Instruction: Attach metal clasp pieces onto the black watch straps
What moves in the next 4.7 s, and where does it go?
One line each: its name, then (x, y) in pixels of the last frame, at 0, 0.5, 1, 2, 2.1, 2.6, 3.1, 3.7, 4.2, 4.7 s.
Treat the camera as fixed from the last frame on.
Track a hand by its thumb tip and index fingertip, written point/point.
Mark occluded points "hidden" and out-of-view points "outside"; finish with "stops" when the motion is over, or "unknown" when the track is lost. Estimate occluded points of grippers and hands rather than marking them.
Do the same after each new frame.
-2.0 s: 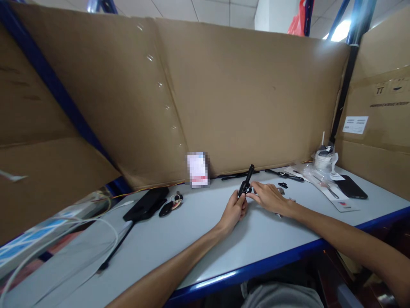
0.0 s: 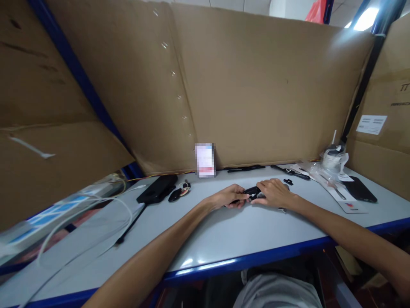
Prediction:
black strap with wide center: (252, 192) (253, 190) (252, 189) (252, 193) (252, 193) (252, 193) (251, 189) (252, 179) (251, 182) (254, 177)
left hand: (252, 196)/(248, 203) (255, 194)/(248, 203) (254, 193)/(247, 201) (252, 198)/(243, 203) (252, 199)/(243, 203) (252, 199)/(244, 204) (254, 194)/(247, 197) (256, 190)/(252, 192) (255, 187)/(252, 191) (263, 187)/(261, 187)
right hand: (251, 203)/(259, 190) (251, 201)/(259, 189) (254, 200)/(260, 188) (259, 197)/(262, 194) (259, 196)/(262, 194) (259, 196)/(262, 195) (254, 195)/(257, 190) (252, 183)/(257, 186) (281, 181)/(284, 182) (254, 176)/(255, 186)

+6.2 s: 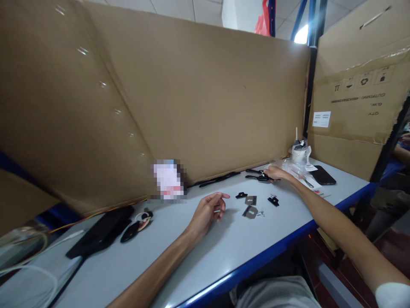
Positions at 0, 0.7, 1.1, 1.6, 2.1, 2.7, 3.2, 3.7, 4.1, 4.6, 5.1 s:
black strap with wide center: (261, 178) (264, 178) (266, 179) (277, 169) (260, 180) (262, 177) stops
black strap with wide center: (217, 181) (217, 181) (217, 181) (217, 181) (217, 181) (217, 181) (220, 180) (200, 199) (204, 195) (209, 194) (215, 195)
left hand: (226, 192)/(229, 198) (226, 193)/(229, 198) (226, 194)/(229, 199) (225, 193)/(229, 199) (226, 194)/(229, 199) (221, 198)/(225, 194) (222, 197)/(225, 195) (213, 186)/(219, 194) (215, 188)/(222, 195) (216, 190)/(220, 196) (213, 188)/(223, 198)
right hand: (264, 174)/(269, 181) (273, 185)/(272, 182) (274, 185)/(278, 184) (279, 158)/(285, 155) (252, 182)/(253, 177) (234, 175)/(232, 173) (233, 178)/(233, 177) (223, 205)/(218, 194) (228, 193)/(236, 199) (246, 189)/(245, 186) (242, 193)/(242, 191)

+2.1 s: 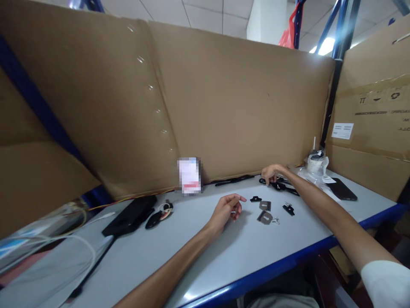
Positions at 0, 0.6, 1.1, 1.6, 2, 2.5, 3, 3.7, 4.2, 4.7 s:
black strap with wide center: (232, 181) (232, 181) (237, 181) (224, 196) (227, 193) (230, 193) (235, 195) stops
square slotted metal plate: (265, 205) (265, 205) (265, 205) (265, 205) (265, 205) (265, 205) (265, 205) (265, 205) (265, 206) (261, 195)
small black clasp piece: (256, 199) (256, 199) (256, 199) (256, 199) (256, 199) (256, 199) (256, 194) (261, 193) stops
left hand: (244, 195)/(245, 202) (239, 200)/(241, 196) (239, 198)/(241, 197) (232, 186)/(235, 195) (233, 189)/(239, 196) (234, 191)/(237, 197) (231, 188)/(239, 199) (236, 196)/(238, 199) (238, 193)/(240, 198) (236, 192)/(241, 200)
right hand: (266, 188)/(267, 182) (248, 178)/(246, 176) (248, 181)/(247, 181) (239, 206)/(234, 195) (246, 195)/(252, 202) (260, 194)/(259, 191) (255, 197)/(256, 195) (264, 193)/(262, 191) (268, 211)/(266, 203) (258, 197)/(263, 196)

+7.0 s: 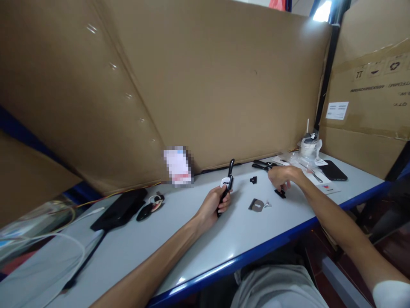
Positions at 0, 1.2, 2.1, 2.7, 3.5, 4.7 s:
black strap with wide center: (227, 184) (230, 186) (231, 186) (229, 185) (235, 185) (235, 184)
small black clasp piece: (254, 180) (254, 180) (254, 180) (241, 173) (231, 183) (232, 184)
left hand: (228, 186)/(230, 191) (232, 186)/(231, 193) (233, 186)/(232, 194) (228, 181)/(230, 192) (237, 185)/(232, 193) (236, 183)/(233, 192)
right hand: (280, 192)/(278, 190) (259, 179)/(260, 180) (255, 185)/(257, 181) (243, 170)/(245, 167) (230, 177)/(236, 180) (231, 180)/(236, 180)

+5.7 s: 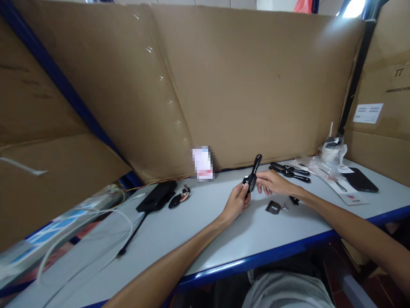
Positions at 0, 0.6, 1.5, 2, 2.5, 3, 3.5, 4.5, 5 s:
black strap with wide center: (250, 182) (250, 182) (249, 181) (251, 183) (251, 183) (253, 184) (252, 187) (249, 197) (252, 195)
small black clasp piece: (248, 182) (248, 182) (247, 181) (249, 183) (249, 183) (251, 184) (251, 186) (252, 191) (252, 194)
small silver screw: hidden hidden (277, 183) (276, 183) (275, 183) (261, 174) (249, 182) (250, 187) (251, 189)
left hand: (252, 182)/(249, 192) (252, 182)/(249, 191) (251, 180)/(246, 190) (253, 182)/(247, 192) (253, 182)/(248, 192) (254, 183)/(248, 192) (255, 184)/(250, 192) (256, 191)/(251, 194) (253, 195)/(251, 194)
right hand: (255, 181)/(260, 188) (255, 181)/(259, 187) (278, 171)/(275, 172) (279, 185)/(275, 183) (278, 184)/(275, 186) (260, 172)/(261, 173) (250, 181)/(251, 183) (253, 185)/(249, 188) (253, 186)/(250, 189)

